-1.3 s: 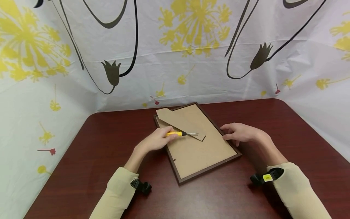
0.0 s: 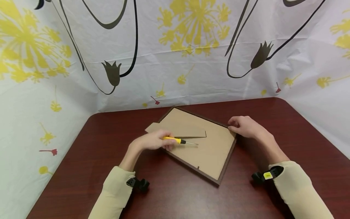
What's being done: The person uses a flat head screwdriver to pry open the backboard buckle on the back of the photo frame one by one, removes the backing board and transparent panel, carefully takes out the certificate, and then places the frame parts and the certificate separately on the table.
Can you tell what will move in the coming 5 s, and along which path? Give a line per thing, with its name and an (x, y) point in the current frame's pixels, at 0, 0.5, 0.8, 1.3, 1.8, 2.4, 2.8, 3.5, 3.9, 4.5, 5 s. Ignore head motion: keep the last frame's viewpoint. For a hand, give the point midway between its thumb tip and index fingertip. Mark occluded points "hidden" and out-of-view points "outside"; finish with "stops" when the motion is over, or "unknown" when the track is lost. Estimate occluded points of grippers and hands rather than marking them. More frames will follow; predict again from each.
yellow flat head screwdriver: (180, 141) (174, 124) (169, 124) (170, 125) (171, 133) (166, 127) (166, 129) (164, 131) (164, 130) (166, 125) (178, 128)
left hand: (178, 144) (174, 129) (169, 127) (169, 129) (169, 135) (165, 131) (164, 134) (162, 135) (161, 134) (165, 125) (180, 126)
right hand: (232, 127) (236, 129) (234, 129) (233, 129) (230, 121) (233, 133) (234, 137) (228, 129) (225, 131) stops

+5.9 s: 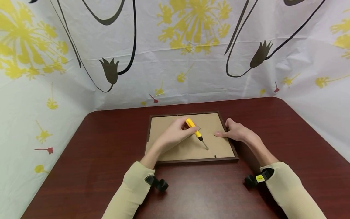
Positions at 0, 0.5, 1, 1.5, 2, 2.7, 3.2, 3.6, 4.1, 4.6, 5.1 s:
yellow flat head screwdriver: (197, 134) (205, 137) (206, 136) (208, 137) (213, 140) (210, 137) (214, 140) (217, 142) (218, 144) (211, 144) (199, 133)
left hand: (200, 130) (209, 132) (209, 130) (213, 130) (219, 134) (215, 131) (220, 135) (223, 141) (223, 146) (215, 140) (202, 126)

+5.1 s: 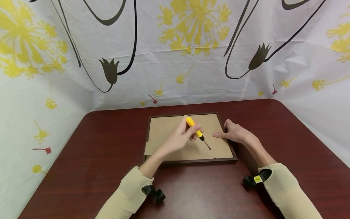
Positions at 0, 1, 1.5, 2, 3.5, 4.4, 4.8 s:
yellow flat head screwdriver: (199, 133) (160, 128) (136, 131) (126, 142) (123, 152) (127, 138) (127, 138)
left hand: (201, 127) (164, 116) (143, 119) (134, 131) (129, 142) (138, 132) (147, 130)

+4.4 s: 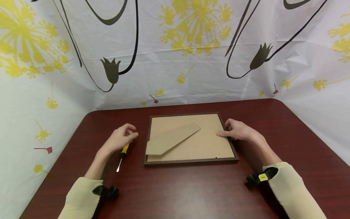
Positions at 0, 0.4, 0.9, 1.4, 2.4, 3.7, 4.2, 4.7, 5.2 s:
tan backing board with stand: (190, 137) (190, 137) (190, 137) (190, 137) (190, 137) (196, 135) stops
left hand: (139, 132) (148, 130) (153, 131) stops
right hand: (225, 130) (225, 130) (224, 124) (210, 125) (192, 131) (199, 128) (202, 125) (216, 118) (231, 121)

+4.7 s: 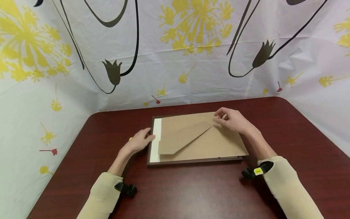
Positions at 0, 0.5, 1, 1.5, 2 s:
tan backing board with stand: (201, 135) (201, 135) (201, 135) (205, 134) (213, 127)
right hand: (218, 118) (233, 120) (232, 128) (235, 124) (247, 114)

